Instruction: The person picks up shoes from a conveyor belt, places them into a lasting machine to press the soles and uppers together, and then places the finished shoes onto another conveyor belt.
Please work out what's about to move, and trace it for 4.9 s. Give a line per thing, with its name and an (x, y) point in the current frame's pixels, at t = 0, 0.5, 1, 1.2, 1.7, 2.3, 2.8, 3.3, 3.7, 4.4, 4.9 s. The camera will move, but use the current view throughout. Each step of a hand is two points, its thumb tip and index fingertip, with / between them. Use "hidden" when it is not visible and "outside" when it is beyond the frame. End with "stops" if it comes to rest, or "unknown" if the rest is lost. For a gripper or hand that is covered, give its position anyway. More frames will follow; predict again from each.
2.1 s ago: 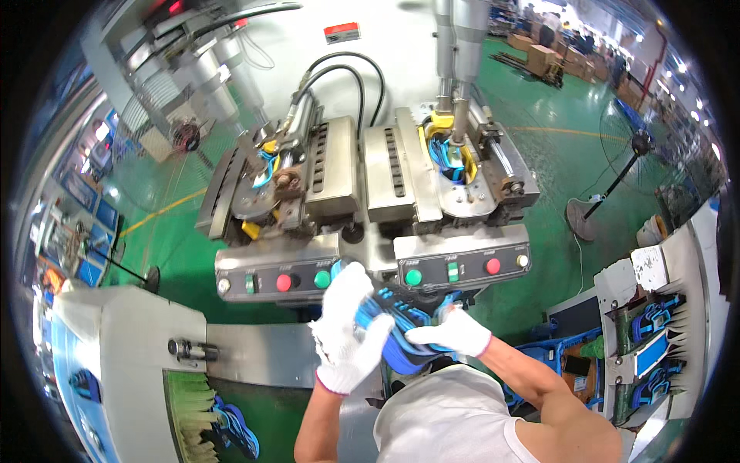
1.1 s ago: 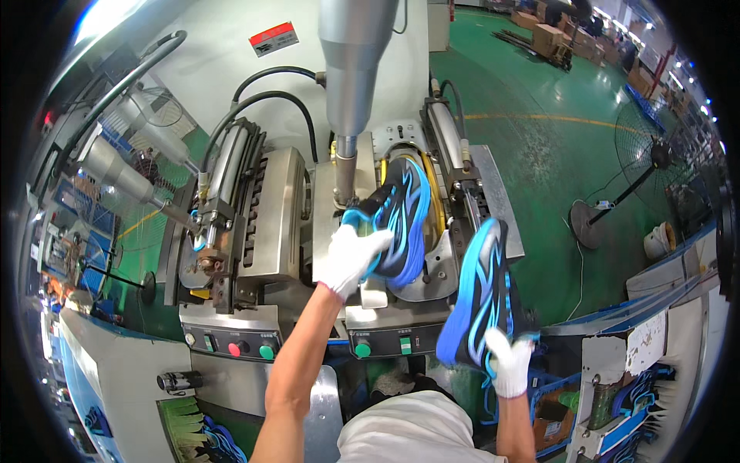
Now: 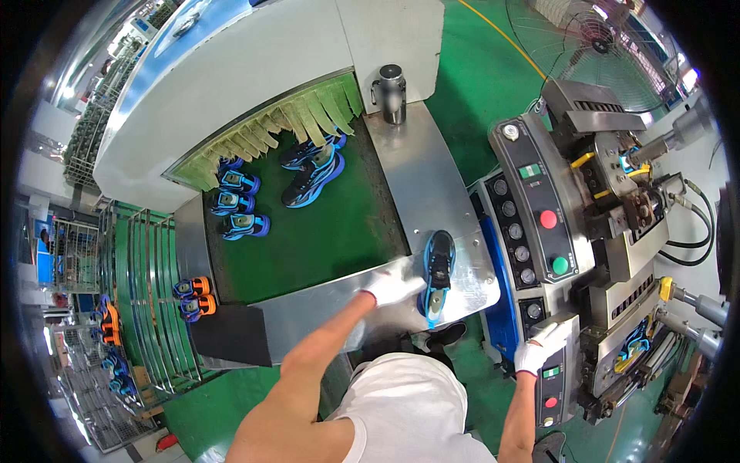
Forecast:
black and blue sneaker: (629, 163) (629, 163) (629, 163) (629, 163) (629, 163) (629, 163) (629, 163) (608, 168) (606, 170) (405, 232) (366, 276)
black and blue sneaker: (313, 181) (316, 178) (419, 252) (508, 313) (592, 348) (584, 341) (591, 336) (576, 341) (583, 334) (597, 187) (597, 175)
left hand: (415, 277)/(398, 259) (314, 174)/(303, 173) (428, 284)/(436, 274) (532, 299)/(556, 274) (562, 222)/(575, 202) (489, 236)/(493, 215) (554, 217)/(562, 196) (592, 176)/(594, 148) (606, 163)/(601, 131) (383, 252)/(358, 227) (380, 303)/(354, 295)
right hand: (530, 335)/(560, 319) (479, 379)/(508, 366) (416, 298)/(426, 277) (491, 320)/(497, 295) (573, 392)/(586, 361) (566, 384)/(576, 361) (571, 378)/(582, 355) (551, 379)/(557, 362) (558, 370)/(562, 357) (595, 172)/(597, 174) (596, 159)/(595, 159)

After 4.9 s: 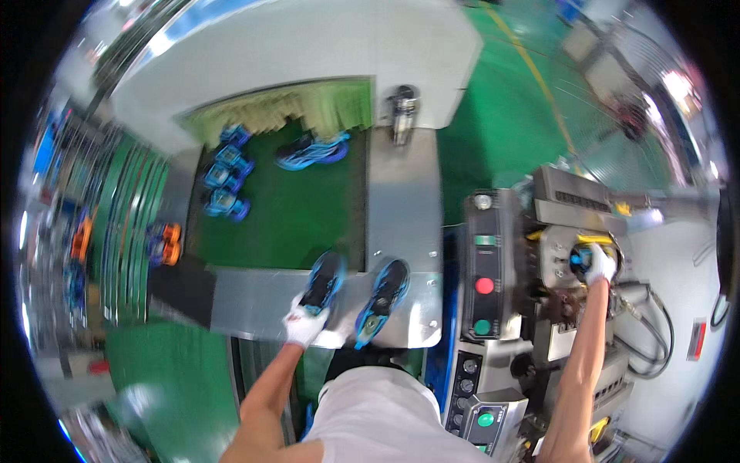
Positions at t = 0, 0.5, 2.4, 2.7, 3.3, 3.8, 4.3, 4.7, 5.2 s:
black and blue sneaker: (581, 442) (581, 442) (581, 442) (581, 442) (581, 442) (581, 442) (581, 442) (581, 442) (569, 428)
black and blue sneaker: (323, 284) (337, 285) outside stops
black and blue sneaker: (587, 260) (605, 249) stops
black and blue sneaker: (225, 205) (225, 205) (225, 205) (225, 205) (225, 205) (233, 220) (467, 390) outside outside
left hand: (329, 312)/(308, 296) (337, 318)/(322, 295) outside (360, 437)/(368, 437) (305, 294)/(304, 288) (226, 210)/(224, 208) (431, 415)/(451, 416) (559, 443)/(575, 419) (572, 427)/(580, 416)
right hand: (592, 244)/(592, 244) (443, 320)/(468, 313) outside (369, 451)/(377, 443) (353, 323)/(357, 315) (359, 355)/(366, 355) (420, 397)/(448, 392) outside outside

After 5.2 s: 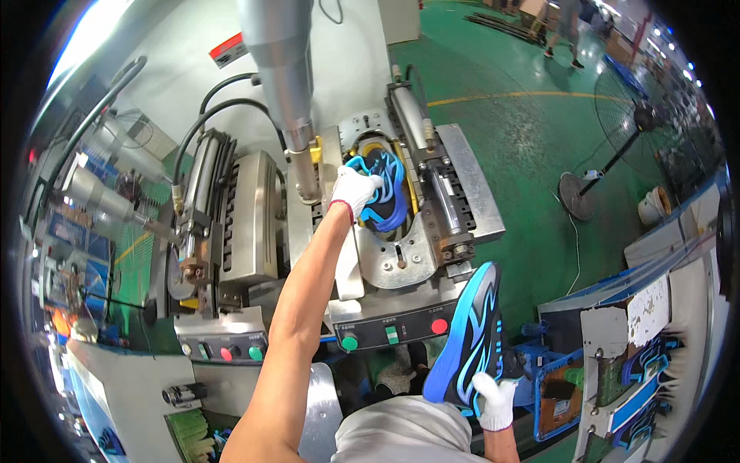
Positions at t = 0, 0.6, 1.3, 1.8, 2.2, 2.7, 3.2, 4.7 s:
black and blue sneaker: (382, 189) (298, 425) (294, 412) (303, 417) stops
black and blue sneaker: (468, 341) (393, 190) (375, 175) stops
black and blue sneaker: (230, 446) (230, 446) (230, 446) (235, 444) (248, 450) (262, 422) (311, 329) (268, 301)
left hand: (383, 181)/(372, 171) (303, 445)/(275, 437) (324, 423)/(303, 422) (232, 438)/(231, 447) (244, 455)/(240, 452) (235, 404)/(215, 390) (202, 337)/(184, 324) (190, 253)/(173, 241)
right hand: (475, 379)/(495, 349) (392, 190)/(403, 189) (357, 344)/(338, 313) (414, 394)/(414, 359) (297, 454)/(292, 426) (286, 421)/(297, 406) (351, 361)/(336, 340) (306, 327)/(307, 300)

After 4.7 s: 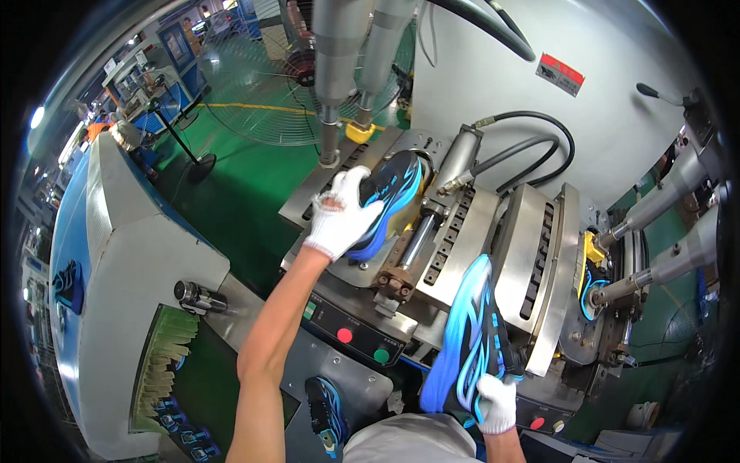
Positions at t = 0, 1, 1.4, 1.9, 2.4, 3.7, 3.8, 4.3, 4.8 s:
black and blue sneaker: (326, 414) (326, 414) (326, 414) (328, 409) outside hidden hidden hidden hidden
black and blue sneaker: (383, 203) (297, 426) (303, 419) (279, 418) outside hidden hidden hidden hidden
black and blue sneaker: (468, 341) (389, 211) (384, 201) stops
black and blue sneaker: (203, 450) (203, 450) (203, 450) (203, 450) (203, 450) (203, 450) (203, 450) (216, 456) (272, 435)
left hand: (376, 206)/(362, 174) (321, 444)/(289, 442) (323, 437)/(305, 431) (290, 436)/(274, 425) outside (274, 438)/(270, 433) (229, 452)/(223, 450) (206, 453)/(204, 453) (299, 452)/(294, 446)
right hand: (479, 382)/(485, 355) (376, 192)/(389, 188) (382, 367)/(387, 330) (336, 420)/(346, 419) outside (462, 460)/(470, 449) (453, 459)/(460, 450) (427, 452)/(436, 439) (308, 455)/(307, 439)

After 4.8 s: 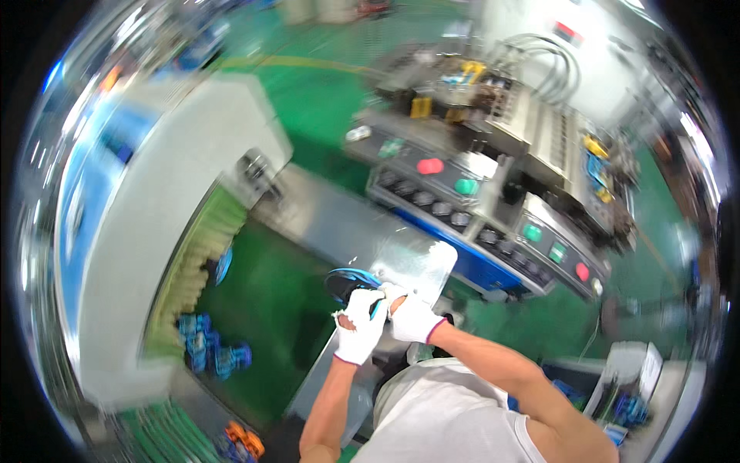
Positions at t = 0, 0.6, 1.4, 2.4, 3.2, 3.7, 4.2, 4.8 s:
black and blue sneaker: (598, 171) (598, 171) (591, 187) (387, 273) (390, 283) stops
black and blue sneaker: (356, 289) (598, 295) (616, 219) (605, 171) stops
black and blue sneaker: (220, 266) (220, 266) (220, 266) (220, 266) (240, 256) (351, 302) (505, 218) (548, 194)
left hand: (389, 304)/(385, 296) (592, 195)/(581, 179) (576, 202)/(569, 182) (410, 296)/(381, 287) (240, 257)/(225, 255) (343, 325)/(329, 303) (453, 149)/(454, 116) (463, 123)/(461, 105)
right hand: (390, 319)/(389, 299) (589, 319)/(590, 311) (611, 234)/(609, 237) (514, 240)/(524, 214) (548, 361)/(560, 354) (397, 314)/(389, 271) (521, 246)/(505, 232) (559, 237)/(557, 234)

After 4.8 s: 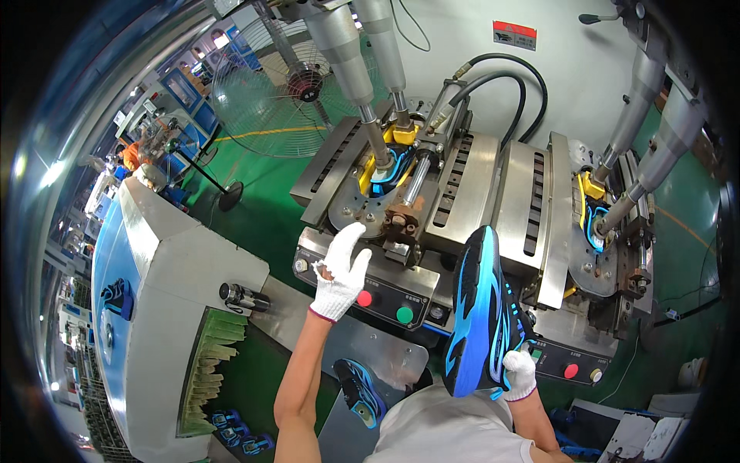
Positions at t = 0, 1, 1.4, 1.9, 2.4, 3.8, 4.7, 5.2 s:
black and blue sneaker: (360, 392) (360, 392) (360, 392) (360, 392) (360, 392) outside hidden hidden
black and blue sneaker: (392, 166) (399, 184) (353, 199) (297, 392) (318, 413) (462, 457) hidden hidden
black and blue sneaker: (486, 315) (499, 304) (440, 246) (423, 178) (395, 184) hidden hidden (398, 159)
left hand: (367, 252)/(361, 231) (403, 182)/(395, 162) (346, 217)/(329, 191) (306, 413)/(287, 406) (346, 417)/(316, 422) (429, 460)/(438, 435) outside (268, 438)/(266, 441)
right hand: (507, 359)/(505, 353) (507, 360)/(511, 329) (464, 284)/(466, 264) (410, 178)/(413, 176) (397, 166)/(402, 158) outside unknown

